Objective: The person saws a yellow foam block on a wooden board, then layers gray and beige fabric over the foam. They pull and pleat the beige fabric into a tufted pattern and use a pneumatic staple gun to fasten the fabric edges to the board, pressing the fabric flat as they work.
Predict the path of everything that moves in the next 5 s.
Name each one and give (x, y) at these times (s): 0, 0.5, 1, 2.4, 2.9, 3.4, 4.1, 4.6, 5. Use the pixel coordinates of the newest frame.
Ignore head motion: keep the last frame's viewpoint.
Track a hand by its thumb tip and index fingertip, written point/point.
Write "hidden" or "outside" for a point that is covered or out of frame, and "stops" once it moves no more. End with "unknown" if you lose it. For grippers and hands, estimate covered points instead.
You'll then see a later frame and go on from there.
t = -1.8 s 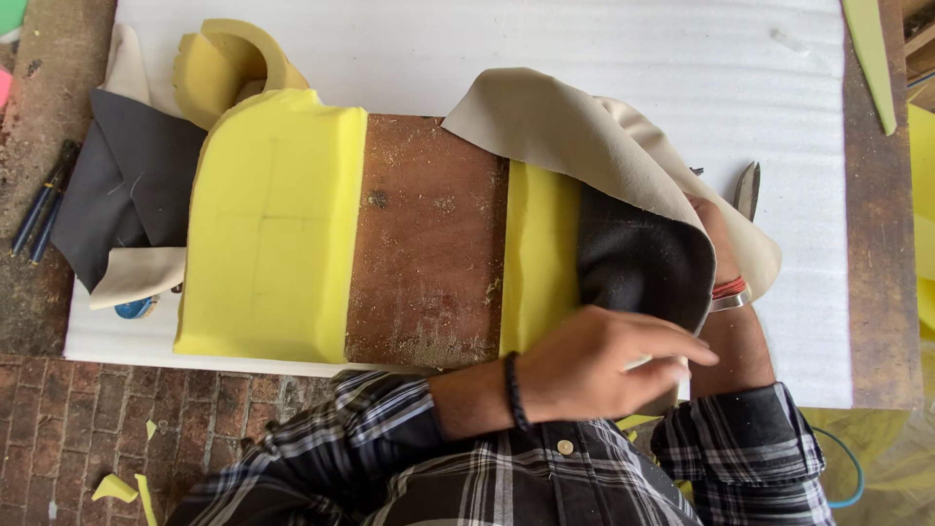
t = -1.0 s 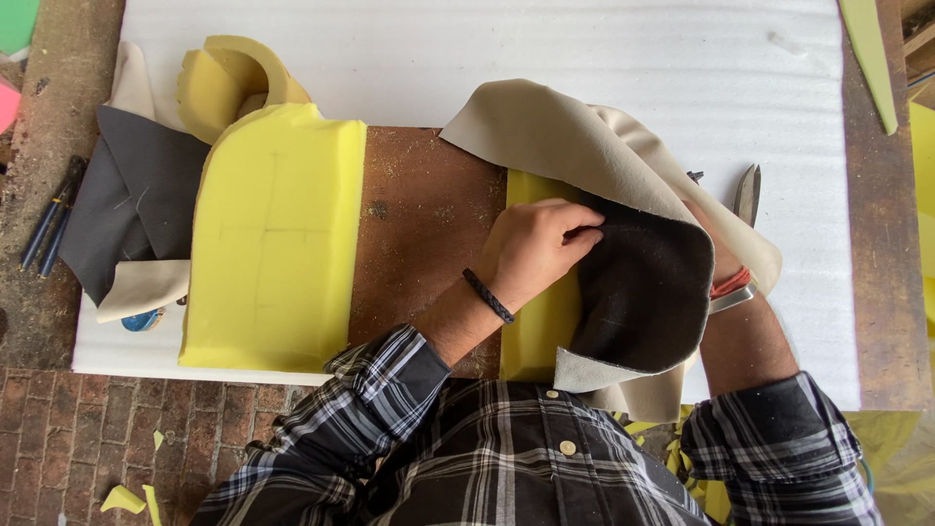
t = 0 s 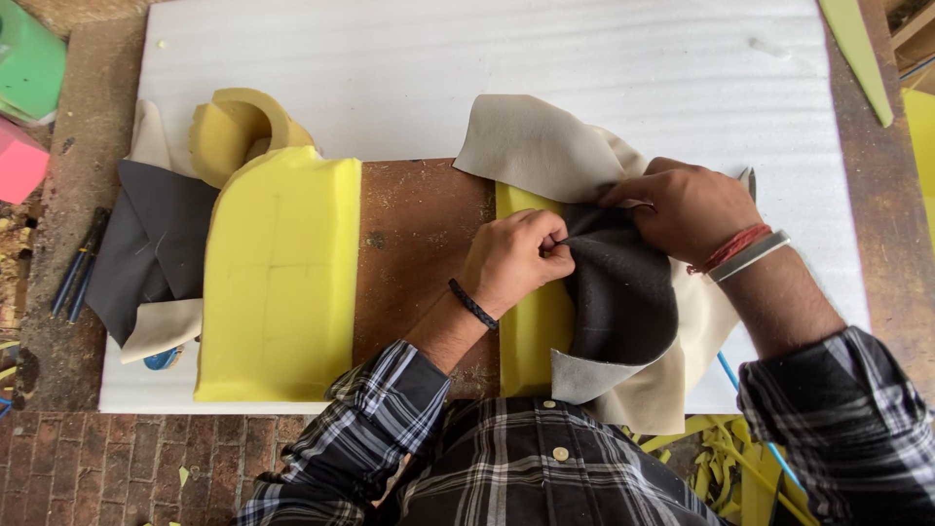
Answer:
blue pneumatic staple gun: hidden hidden hidden (664, 181) (632, 201) (631, 208) (619, 224) (639, 203) (614, 213)
left hand: (564, 246)/(554, 237) (542, 252)/(533, 241) (537, 261)/(531, 244) (515, 239)/(513, 231) (538, 243)/(532, 236) (543, 244)/(539, 240) (509, 229)/(518, 220) (500, 233)/(505, 224) (503, 234)/(508, 225)
right hand: (628, 203)/(605, 198) (554, 266)/(549, 231) (554, 258)/(548, 241) (659, 208)/(671, 210) (654, 248)/(665, 222) (650, 250)/(665, 232) (638, 263)/(674, 258) (656, 244)/(676, 229) (639, 249)/(662, 239)

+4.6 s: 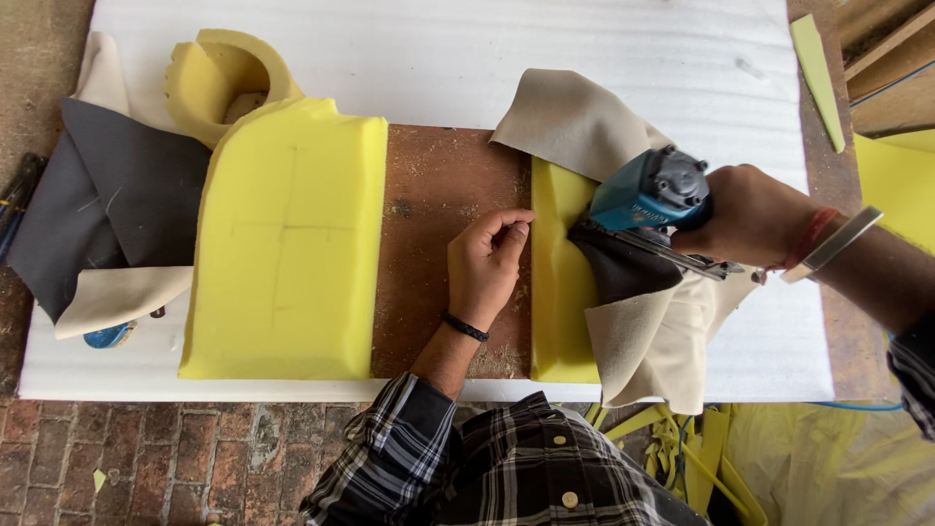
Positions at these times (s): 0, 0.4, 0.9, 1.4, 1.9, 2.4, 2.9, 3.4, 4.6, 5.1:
beige fabric with gray backing: (636, 248) (636, 248) (636, 248) (636, 248) (636, 248) (636, 248) (636, 248) (637, 239) (652, 258) (575, 237)
blue pneumatic staple gun: (657, 205) (629, 208) (626, 203) (625, 212) (624, 219) (800, 242) hidden hidden hidden (767, 323)
left hand: (525, 222)/(530, 214) (529, 223)/(534, 214) (530, 232)/(534, 225) (527, 235)/(534, 229) (515, 233)/(522, 227) (520, 239)/(528, 230) (504, 245)/(529, 223) (591, 258)/(578, 230) (488, 179)/(467, 163) (472, 236)/(449, 197)
right hand: (672, 245)/(690, 232) (663, 248)/(682, 240) (669, 241)/(700, 231) (668, 253)/(693, 248) (649, 255)/(660, 239) (743, 250)/(747, 251) (629, 275)/(639, 265) (701, 272)/(679, 268) (677, 259)/(666, 241) (732, 200)/(773, 174)

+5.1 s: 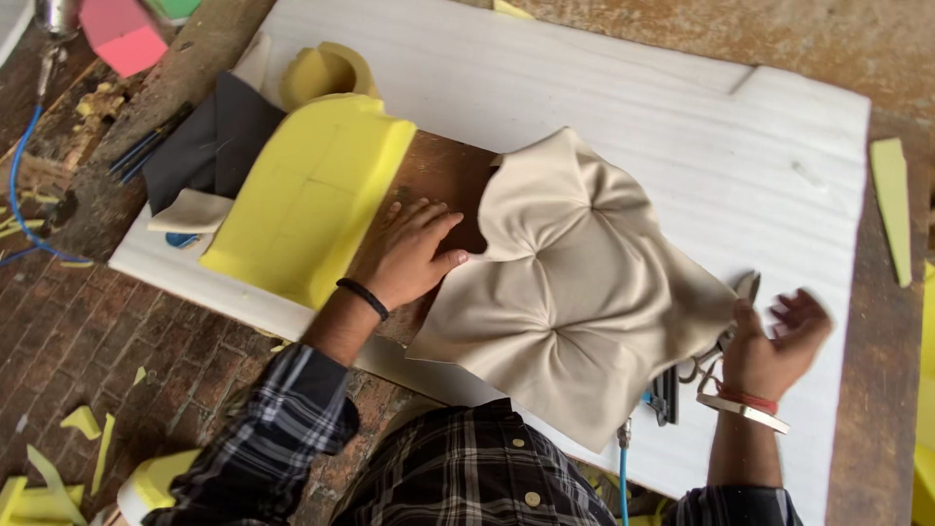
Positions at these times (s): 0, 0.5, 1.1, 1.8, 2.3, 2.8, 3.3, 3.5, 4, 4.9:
beige fabric with gray backing: (562, 285) (587, 294) (587, 294) (587, 294) (587, 294) (587, 294) (594, 311) (559, 263) (534, 283) (535, 287)
left hand: (468, 254)/(460, 217) (381, 158)/(384, 136) (374, 130)/(376, 134) (355, 80)/(354, 85) (483, 279)/(486, 279) (584, 324)/(584, 324) (600, 298)/(597, 291) (550, 262)/(557, 258) (475, 276)/(495, 285) (524, 293)/(540, 293)
right hand: (737, 299)/(787, 284) (447, 237)/(500, 176) (331, 215)/(372, 156) (351, 231)/(381, 189) (494, 291)/(492, 272) (598, 338)/(602, 323) (701, 308)/(692, 297) (504, 272)/(522, 249) (593, 313)/(582, 295) (613, 303)/(605, 299)

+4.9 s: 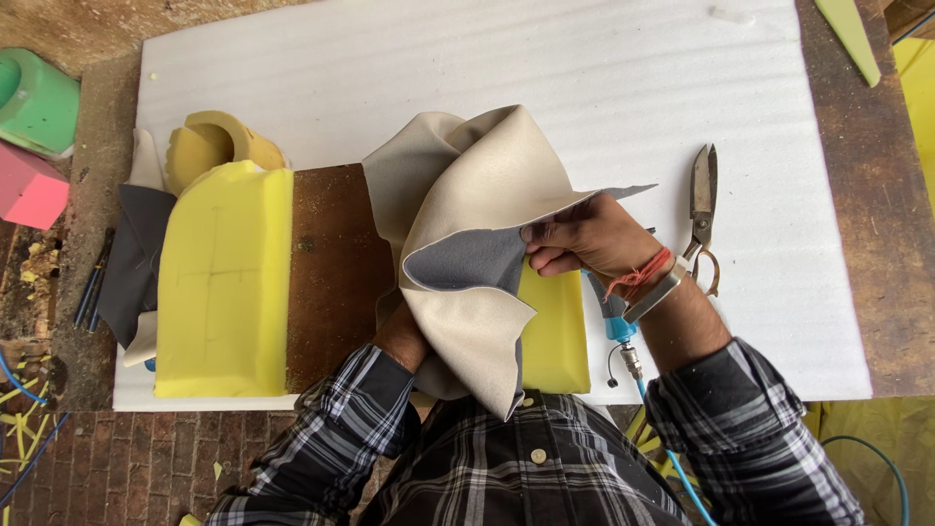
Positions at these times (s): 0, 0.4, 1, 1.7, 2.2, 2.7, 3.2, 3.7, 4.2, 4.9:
beige fabric with gray backing: (467, 248) (474, 250) (473, 246) (478, 250) (462, 246) (469, 247) (470, 243) (478, 241) (489, 240) (498, 244)
blue pneumatic staple gun: (617, 304) (617, 304) (617, 304) (617, 304) (617, 304) (617, 304) (622, 268) (635, 215) (623, 205) (614, 210)
left hand: (455, 261)/(474, 252) (474, 246)/(490, 235) (471, 202)/(484, 189) (453, 180)/(470, 126) (526, 260)/(528, 226) (539, 250)/(535, 242) (544, 247)/(541, 244) (547, 246)/(544, 244) (552, 247)/(549, 242) (556, 251)/(552, 251)
right hand: (536, 233)/(530, 232) (539, 240)/(533, 234) (541, 237)/(539, 229) (548, 232)/(546, 228) (540, 238)/(545, 245) (554, 243)/(556, 248) (597, 316)/(626, 291) (683, 259)/(681, 229) (679, 248)/(699, 236) (670, 254)/(687, 237)

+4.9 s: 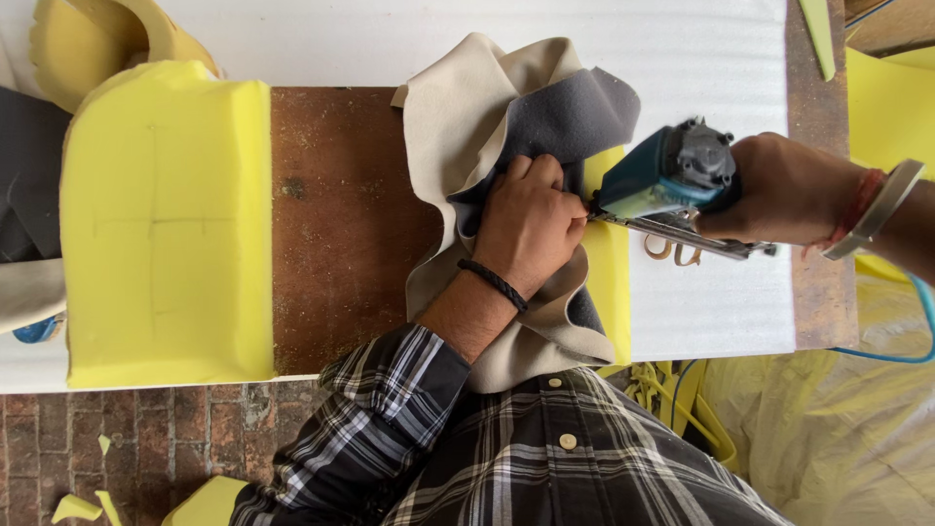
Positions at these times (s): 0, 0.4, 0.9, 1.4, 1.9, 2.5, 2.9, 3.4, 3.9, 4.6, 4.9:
beige fabric with gray backing: (511, 205) (503, 203) (515, 211) (509, 214) (506, 213) (508, 206) (494, 202) (491, 194) (484, 194) (550, 206) (536, 202)
blue pneumatic staple gun: (672, 183) (648, 201) (689, 182) (662, 205) (653, 223) (622, 232) (616, 239) (615, 233) (667, 299) stops
left hand: (581, 218)/(577, 218) (582, 216)/(574, 219) (579, 212)/(583, 207) (578, 214)/(580, 206) (581, 216)/(582, 206) (562, 212)/(567, 204) (546, 217)/(551, 212) (541, 213)/(548, 203) (482, 116)/(448, 110) (538, 175)/(546, 141) (544, 183)/(556, 140)
right hand: (693, 229)/(706, 214) (698, 230)/(701, 225) (698, 228)/(727, 230) (703, 239)/(709, 225) (702, 259)/(690, 237) (592, 266)/(613, 224) (564, 270)/(587, 228) (565, 263)/(589, 222) (627, 218)/(625, 203) (704, 258)/(708, 230) (658, 200)/(621, 205)

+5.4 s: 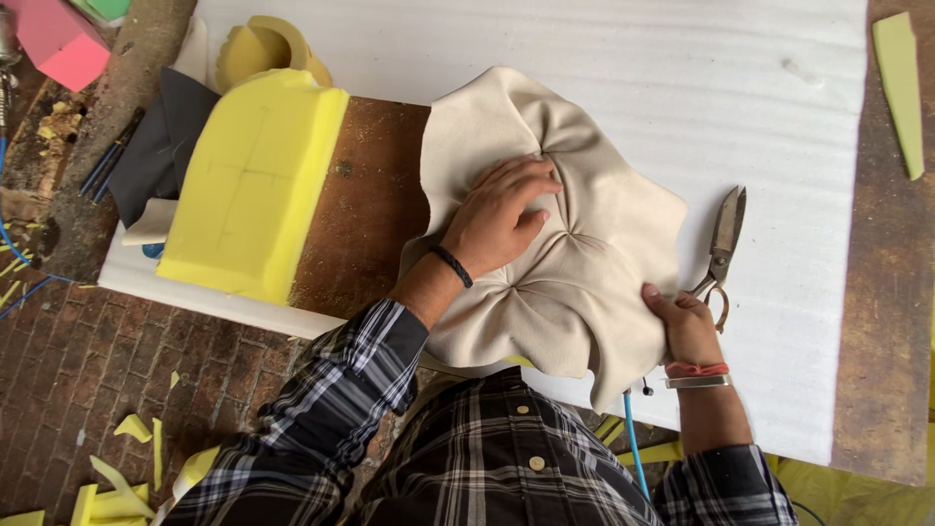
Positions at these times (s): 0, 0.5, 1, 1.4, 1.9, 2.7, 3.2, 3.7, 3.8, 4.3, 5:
beige fabric with gray backing: (544, 237) (550, 226) (540, 227) (565, 268) (543, 276) (534, 295) (533, 299) (533, 300) (532, 298) (541, 270) (548, 259)
blue pneumatic staple gun: (660, 342) (660, 342) (660, 342) (660, 342) (660, 342) (660, 342) (660, 342) (660, 342) (660, 342) (660, 342) (664, 319)
left hand: (548, 215)/(561, 180) (546, 219)/(567, 185) (537, 224)/(552, 207) (554, 260)/(565, 248) (484, 399)/(525, 334) (538, 327)/(549, 330) (522, 348)/(534, 346) (522, 389)/(565, 370) (538, 369)/(581, 329) (519, 373)/(574, 347) (517, 354)/(573, 333)
right hand: (651, 285)/(646, 284) (682, 131)/(672, 138) (656, 184)/(654, 187) (709, 339)/(716, 332) (626, 475)/(569, 439) (530, 371)/(529, 373) (517, 410)/(520, 397) (532, 400)/(555, 399) (528, 397)/(553, 406) (516, 358)/(574, 349) (631, 309)/(655, 295)

